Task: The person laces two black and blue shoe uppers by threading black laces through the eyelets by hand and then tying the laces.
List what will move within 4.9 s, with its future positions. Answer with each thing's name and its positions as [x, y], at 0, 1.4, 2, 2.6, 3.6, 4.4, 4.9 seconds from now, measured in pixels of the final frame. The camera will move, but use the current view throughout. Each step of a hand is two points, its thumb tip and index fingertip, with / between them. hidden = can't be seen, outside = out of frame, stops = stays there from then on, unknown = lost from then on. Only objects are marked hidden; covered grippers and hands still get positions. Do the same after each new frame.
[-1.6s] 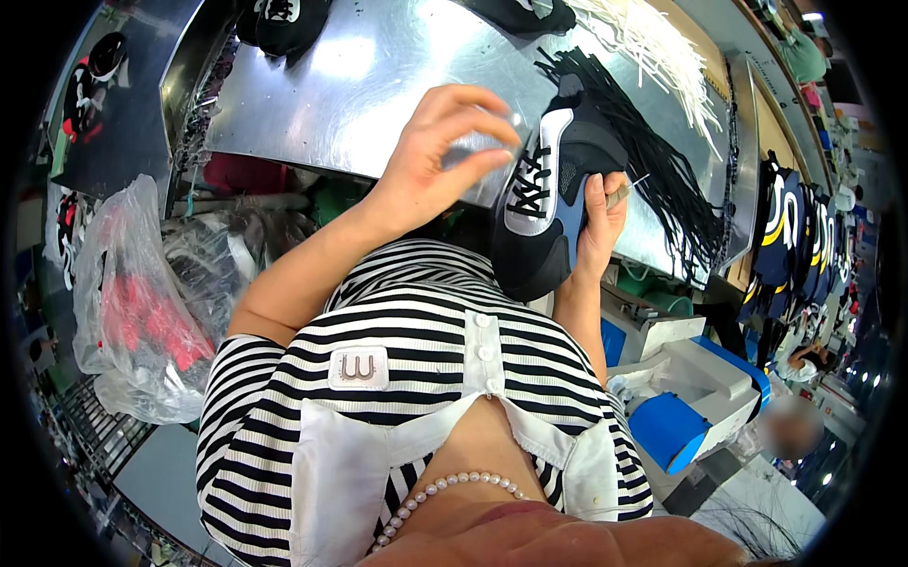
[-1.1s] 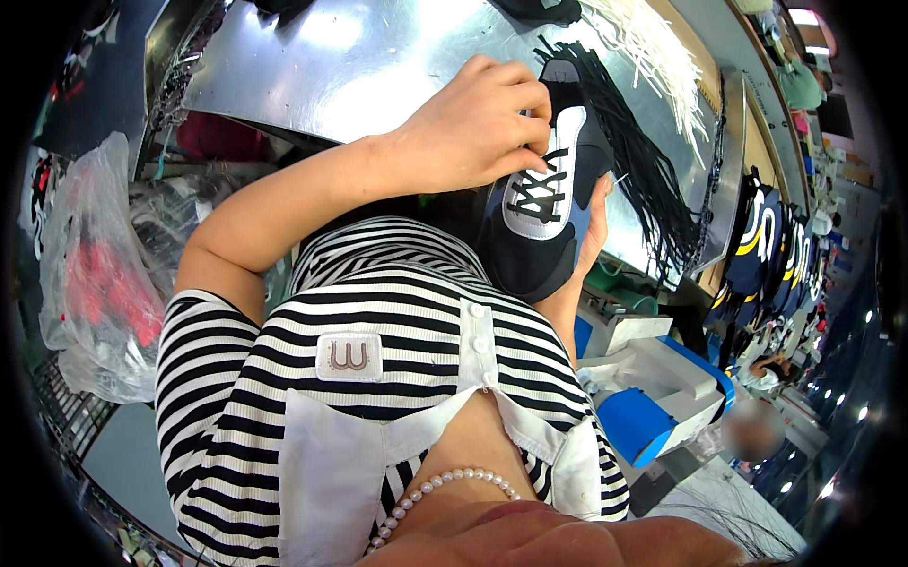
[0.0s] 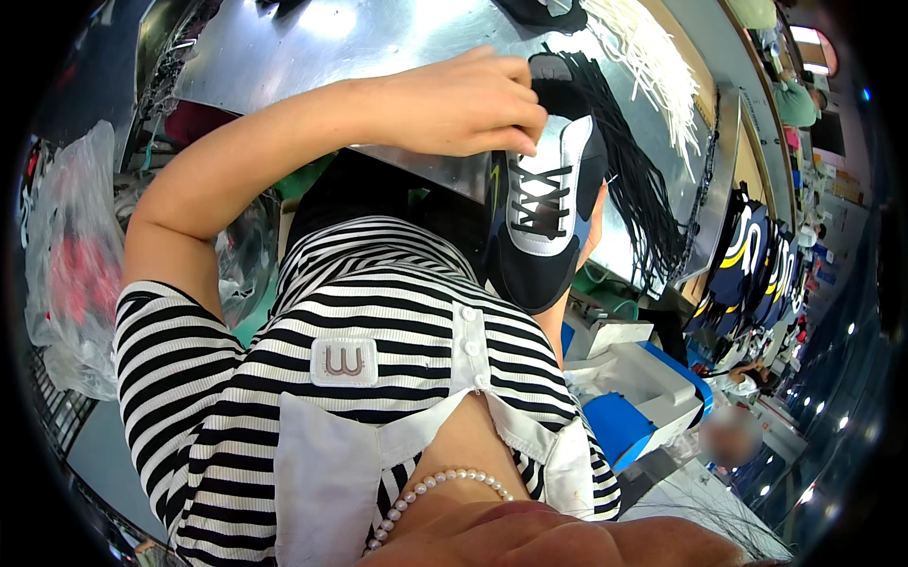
black and blue shoe upper: [543, 187] [540, 154] outside outside stops
black and blue shoe upper: [543, 11] [543, 11] [543, 11] outside [501, 70] [524, 61] [539, 66]
black shoelace: hidden hidden hidden hidden [536, 140] [474, 147] [485, 146]
small lacing awl: hidden [605, 171] [576, 108] [585, 114] [563, 116] [536, 104] hidden
left hand: [524, 154]/[519, 137] [514, 73]/[534, 48] outside [562, 21]/outside [424, 58]/[425, 39] [505, 75]/[505, 70] [509, 84]/[511, 69]
right hand: [615, 181]/[570, 148] [598, 161]/[595, 130] [582, 112]/[576, 93] [586, 115]/[584, 98] [550, 110]/[544, 113] [506, 88]/[526, 85] [528, 113]/[530, 112]

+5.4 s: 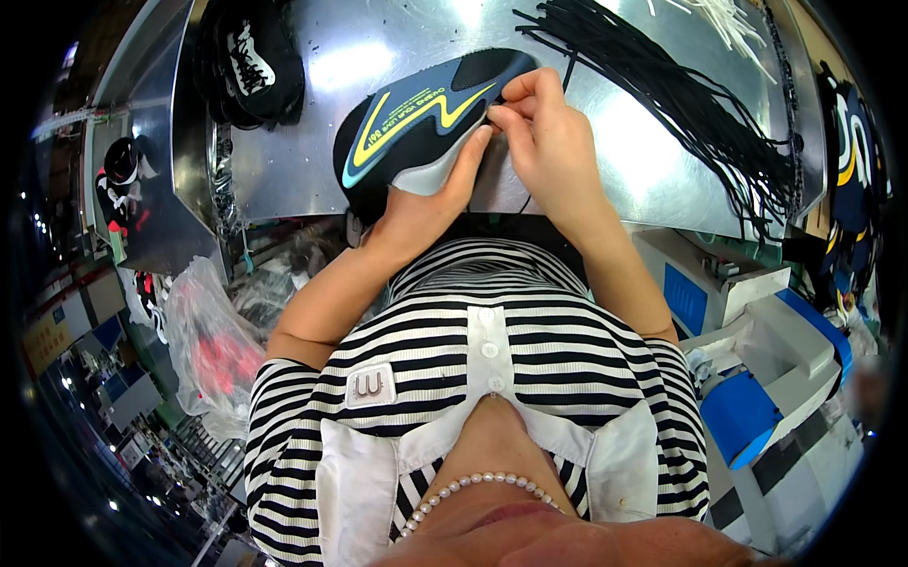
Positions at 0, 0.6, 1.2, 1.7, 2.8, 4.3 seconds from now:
black and blue shoe upper: [426, 128] [429, 106] [425, 87] [316, 53] [467, 118] [447, 117]
black shoelace: [511, 184] [480, 184] [487, 147] [463, 129] [496, 94] [513, 158]
small lacing awl: hidden [563, 57] [526, 114] [560, 267] [515, 130] [580, 96]
left hand: [484, 135]/[484, 113] [431, 85]/[441, 97] [449, 120]/[437, 107] [336, 33]/[327, 4] [488, 114]/[472, 110] [486, 131]/[487, 147]
right hand: [493, 109]/[509, 100] [512, 70]/[534, 52] [488, 111]/[497, 112] [552, 269]/[557, 259] [517, 134]/[527, 128] [531, 100]/[552, 71]

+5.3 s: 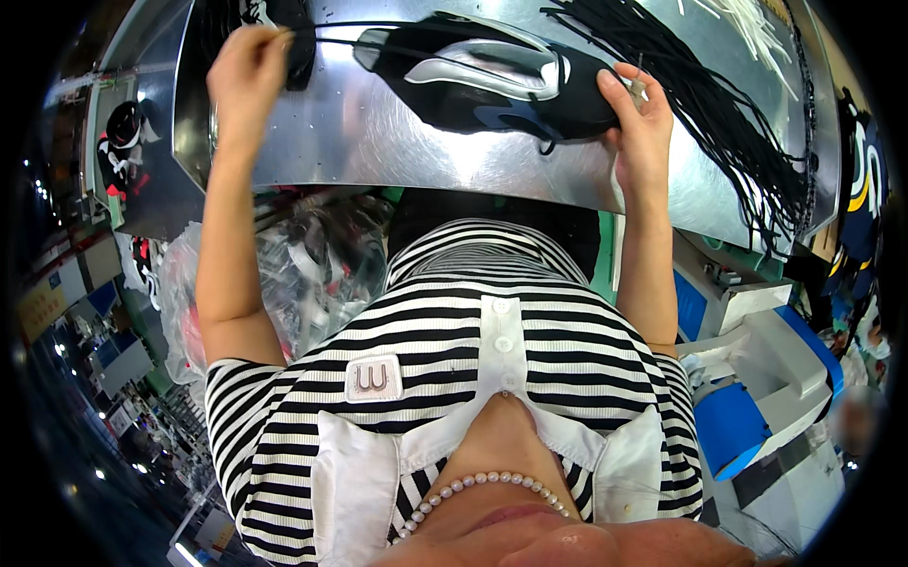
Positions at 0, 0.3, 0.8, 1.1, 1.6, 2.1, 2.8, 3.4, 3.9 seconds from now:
black and blue shoe upper: [490, 78] [494, 70] [499, 71] [491, 69] [489, 80] [513, 80] [489, 91] stops
black shoelace: [418, 54] [429, 54] [504, 58] [505, 57] [418, 55] [542, 98] [529, 108] [533, 112] [530, 123]
small lacing awl: [637, 88] [630, 93] [593, 72] [571, 65] [593, 57] [600, 88] [556, 71] [548, 71] [534, 90]
left hand: [282, 42]/[279, 38] [292, 45]/[294, 40] [466, 41]/[467, 41] [472, 39]/[476, 40] [199, 52]/[204, 33] [533, 60]/[534, 57] [509, 42]/[511, 88] [513, 73]/[506, 72] [509, 89]/[508, 80]
right hand: [598, 78]/[611, 70] [599, 77]/[612, 73] [558, 68]/[592, 63] [545, 62]/[560, 72] [571, 53]/[570, 62] [569, 84]/[556, 69] [523, 72]/[546, 46] [527, 86]/[550, 59] [535, 93]/[546, 90]

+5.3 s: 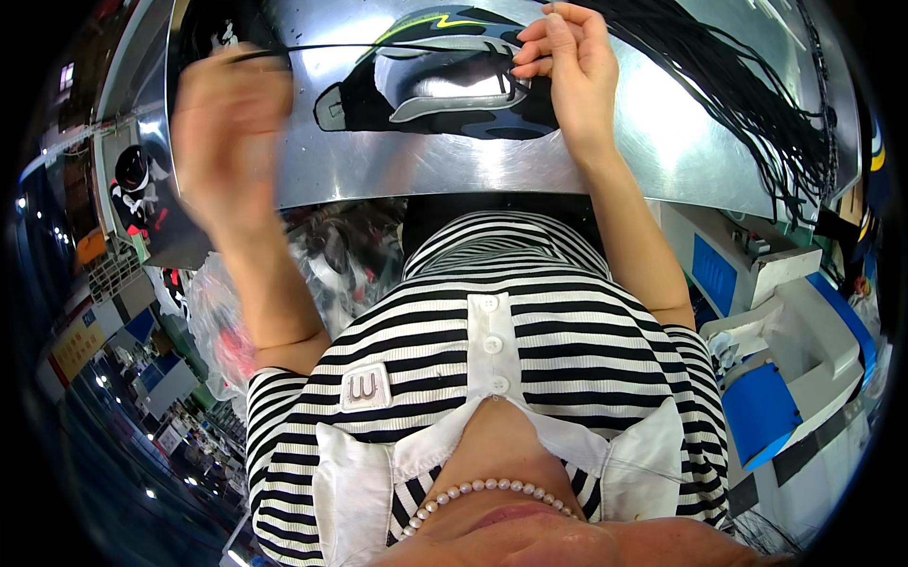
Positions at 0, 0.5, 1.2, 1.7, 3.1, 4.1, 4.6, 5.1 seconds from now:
black and blue shoe upper: [451, 78] [460, 87] [459, 84] [448, 85] [456, 126] [458, 109] [464, 109] [461, 96]
black shoelace: [397, 50] [467, 83] [477, 69] [469, 77] [487, 115] [458, 109] [485, 104] [483, 87]
small lacing awl: [550, 14] [505, 94] [483, 99] [482, 99] [504, 62] [530, 71] [543, 76] [563, 67]
left hand: [213, 117]/[209, 114] [451, 103]/[442, 93] [454, 101]/[437, 82] [463, 118]/[458, 101] [467, 104]/[440, 66] [447, 117]/[453, 84] [432, 89]/[433, 60] [403, 108]/[399, 73]
right hand: [550, 19]/[543, 14] [501, 104]/[503, 85] [487, 111]/[496, 101] [475, 105]/[487, 92] [473, 77]/[472, 74] [460, 98]/[473, 73] [525, 75]/[537, 60] [531, 78]/[548, 60]

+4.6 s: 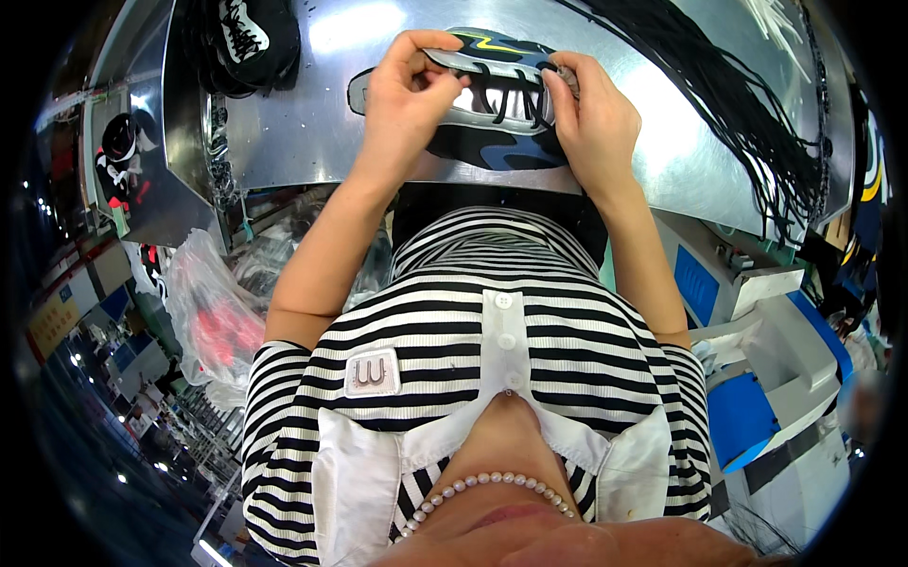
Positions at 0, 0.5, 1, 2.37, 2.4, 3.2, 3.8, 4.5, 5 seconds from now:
black and blue shoe upper: [482, 99] [485, 86] [488, 69] [485, 68] [484, 67] [497, 66] [491, 86] [508, 98] [516, 107]
black shoelace: [504, 96] [510, 79] [521, 87] [531, 56] [531, 54] [528, 60] [530, 89] [526, 129] [530, 131]
small lacing awl: [565, 78] [586, 72] hidden [579, 68] [579, 67] [539, 102] [616, 114] [549, 88] [562, 105]
left hand: [454, 75]/[459, 46] [426, 88]/[429, 53] [487, 80]/[485, 64] [506, 94]/[504, 62] [507, 93]/[503, 62] [507, 92]/[493, 70] [500, 113]/[495, 104] [507, 128]/[511, 119] [510, 132]/[520, 123]
right hand: [547, 74]/[560, 62] [554, 78]/[572, 63] [525, 205]/[518, 190] [537, 65]/[537, 55] [536, 65]/[537, 54] [537, 110]/[551, 107] [578, 115]/[580, 95] [535, 99]/[532, 86] [541, 118]/[542, 112]

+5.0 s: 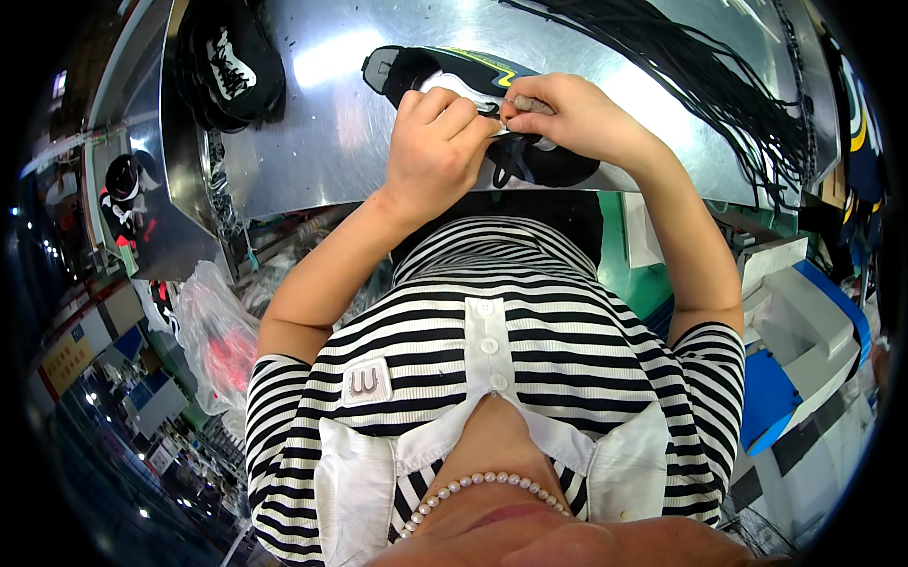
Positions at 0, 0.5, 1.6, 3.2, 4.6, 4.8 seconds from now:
black and blue shoe upper: [485, 113] [495, 114] [472, 113] [471, 104] [496, 99] [496, 95]
black shoelace: [504, 135] [545, 110] [500, 110] [492, 103] stops
small lacing awl: [531, 105] [742, 24] [529, 75] [540, 81] [518, 186] [517, 221]
left hand: [484, 138]/[490, 127] [499, 142]/[501, 133] [487, 97]/[469, 62] [467, 92]/[448, 48] [469, 58]/[473, 40] [468, 53]/[467, 36]
right hand: [511, 121]/[513, 115] outside [497, 79]/[499, 72] [517, 76]/[518, 67] [494, 169]/[492, 166] [489, 207]/[485, 199]

